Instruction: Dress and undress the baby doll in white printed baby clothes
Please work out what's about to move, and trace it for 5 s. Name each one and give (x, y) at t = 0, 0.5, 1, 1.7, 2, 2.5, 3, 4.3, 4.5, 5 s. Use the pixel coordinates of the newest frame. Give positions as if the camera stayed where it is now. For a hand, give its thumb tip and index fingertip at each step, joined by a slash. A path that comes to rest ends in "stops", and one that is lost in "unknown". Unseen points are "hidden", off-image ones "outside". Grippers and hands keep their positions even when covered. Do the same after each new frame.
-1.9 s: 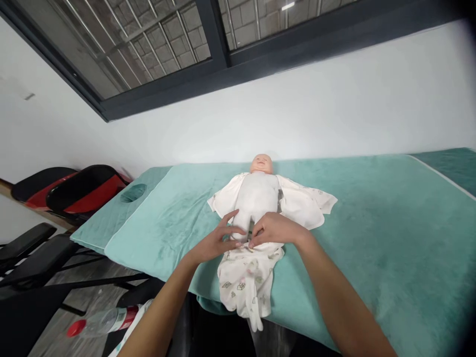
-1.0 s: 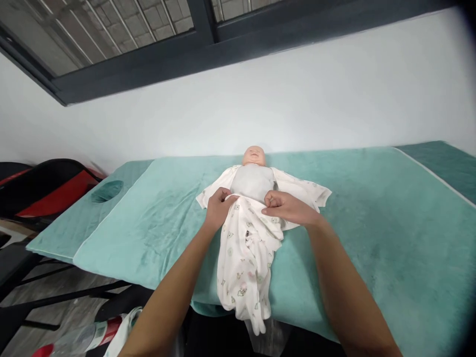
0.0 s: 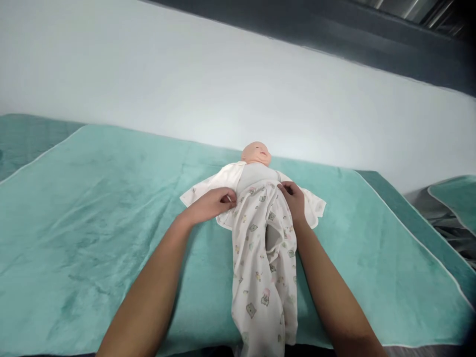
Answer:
baby doll: (257, 167) (257, 167) (257, 167) (257, 167) (257, 167) (257, 167) (257, 167) (264, 156) stops
white printed baby pants: (263, 260) (265, 256) (264, 260) (258, 261) (255, 258) (256, 258) (252, 253) (255, 244) (255, 244) (250, 243)
left hand: (236, 205)/(236, 205) (240, 216)/(240, 218) (240, 211)/(238, 212) (234, 200)/(227, 197) (230, 197)/(233, 194) (236, 188)/(234, 190) (236, 184)/(233, 187) (234, 202)/(238, 190) (235, 202)/(239, 192) (234, 192)/(235, 186)
right hand: (280, 185)/(279, 187) (278, 187)/(282, 201) (287, 202)/(287, 206) (280, 194)/(281, 193) (280, 193)/(279, 192) (275, 193)/(276, 196) (278, 185)/(279, 186) (276, 195)/(276, 193) (275, 198)/(273, 191) (273, 198)/(268, 185)

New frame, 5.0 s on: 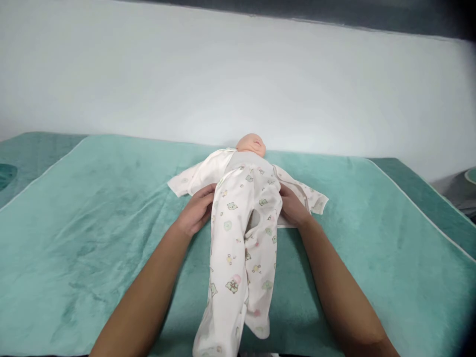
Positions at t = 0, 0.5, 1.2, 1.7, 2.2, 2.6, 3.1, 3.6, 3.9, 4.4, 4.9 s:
baby doll: (250, 153) (248, 153) (241, 157) (241, 157) (241, 157) (241, 157) (243, 153) stops
white printed baby pants: (242, 248) (247, 249) (245, 255) (246, 259) (245, 248) (245, 244) (243, 246) (244, 243) (244, 240) (242, 241) (243, 248)
left hand: (224, 194)/(226, 188) (224, 196)/(220, 197) (219, 186)/(221, 182) (223, 177)/(222, 180) (217, 181)/(223, 177) (224, 208)/(231, 201) (230, 199)/(231, 190) (230, 196)/(229, 187) (228, 197)/(231, 186) (229, 198)/(232, 189) (231, 200)/(229, 181)
right hand: (267, 198)/(262, 184) (269, 195)/(267, 185) (276, 192)/(273, 191) (265, 182)/(269, 185) (271, 178)/(270, 172) (271, 196)/(265, 192) (264, 197)/(258, 184) (267, 193)/(260, 187) (266, 193)/(262, 192) (265, 194)/(258, 185) (265, 199)/(258, 197)

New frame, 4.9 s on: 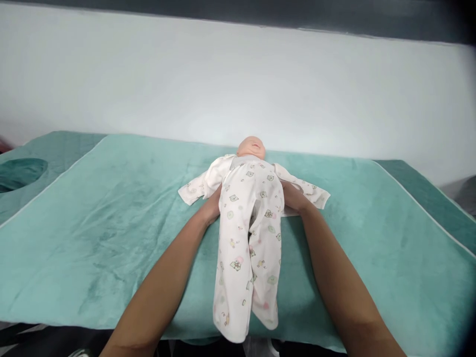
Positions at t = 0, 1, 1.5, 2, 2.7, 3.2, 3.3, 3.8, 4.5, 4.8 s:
white printed baby pants: (249, 240) (252, 243) (249, 234) (247, 230) (244, 222) (246, 226) (247, 227) (251, 235) stops
white printed baby shirt: (216, 173) (216, 173) (216, 173) (216, 173) (216, 173) (216, 173) (216, 173) (216, 173) (289, 190) (291, 193)
right hand: (270, 195)/(263, 193) (271, 194)/(263, 187) (271, 193)/(263, 188) (270, 188)/(265, 187) (264, 291)/(274, 286) (273, 337)/(276, 348) (276, 348)/outside (260, 232)/(256, 230) (272, 215)/(268, 214) (263, 218)/(257, 210)

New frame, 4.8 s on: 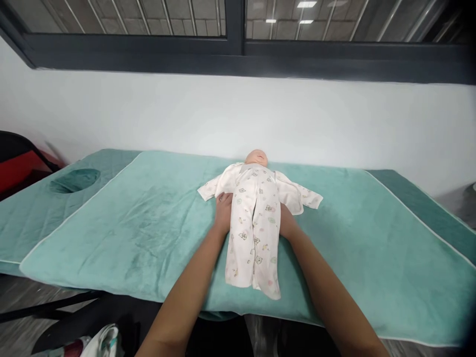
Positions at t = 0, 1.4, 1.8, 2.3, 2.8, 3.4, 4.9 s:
white printed baby shirt: (287, 192) (289, 194) (291, 197) (291, 198) (289, 200) (286, 200) (256, 191)
left hand: (236, 203)/(243, 199) (234, 212)/(238, 211) (217, 223)/(226, 221) (216, 225)/(224, 223) (218, 222)/(225, 223) (218, 221)/(224, 220) (210, 201)/(208, 201)
right hand: (265, 213)/(260, 208) (272, 220)/(268, 218) (283, 230)/(283, 236) unknown

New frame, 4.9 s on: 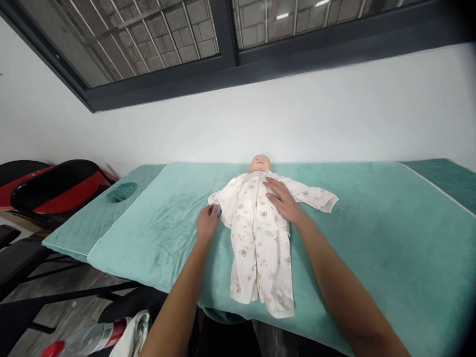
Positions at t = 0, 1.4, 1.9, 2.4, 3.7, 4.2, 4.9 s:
left hand: (217, 206)/(216, 206) (234, 225)/(238, 222) (246, 217)/(248, 208) (252, 173)/(255, 173) (258, 168)/(259, 171) (257, 170)/(256, 167) (258, 174)/(258, 168)
right hand: (268, 195)/(262, 184) (260, 167)/(259, 168) (270, 168)/(265, 168) (264, 178)/(269, 179) (259, 176)/(254, 176) (258, 177)/(255, 178) (261, 175)/(261, 171)

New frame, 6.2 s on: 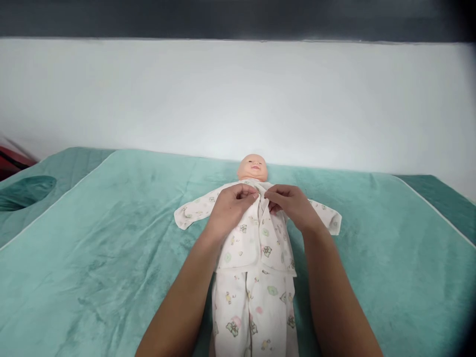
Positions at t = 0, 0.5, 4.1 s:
white printed baby shirt: (255, 231) (255, 232) (266, 206)

